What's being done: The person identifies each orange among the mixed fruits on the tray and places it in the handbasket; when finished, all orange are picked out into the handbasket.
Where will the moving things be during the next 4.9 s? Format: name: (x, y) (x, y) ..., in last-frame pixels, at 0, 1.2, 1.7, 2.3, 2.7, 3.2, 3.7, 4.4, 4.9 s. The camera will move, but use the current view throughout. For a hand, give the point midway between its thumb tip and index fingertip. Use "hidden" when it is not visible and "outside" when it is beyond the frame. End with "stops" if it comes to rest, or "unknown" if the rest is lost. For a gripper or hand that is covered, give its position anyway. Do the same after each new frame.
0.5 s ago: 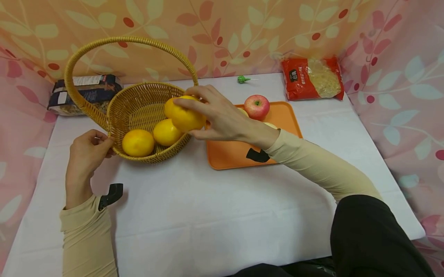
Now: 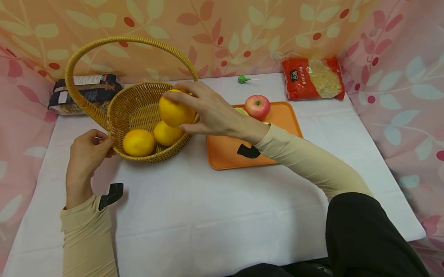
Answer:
orange: (177, 109) (150, 105) (145, 106) (146, 105) (148, 107) (149, 111) stops
right hand: (170, 111) (145, 106) (140, 105) (138, 103) (139, 105) (141, 110) (144, 109) (143, 110) (180, 114)

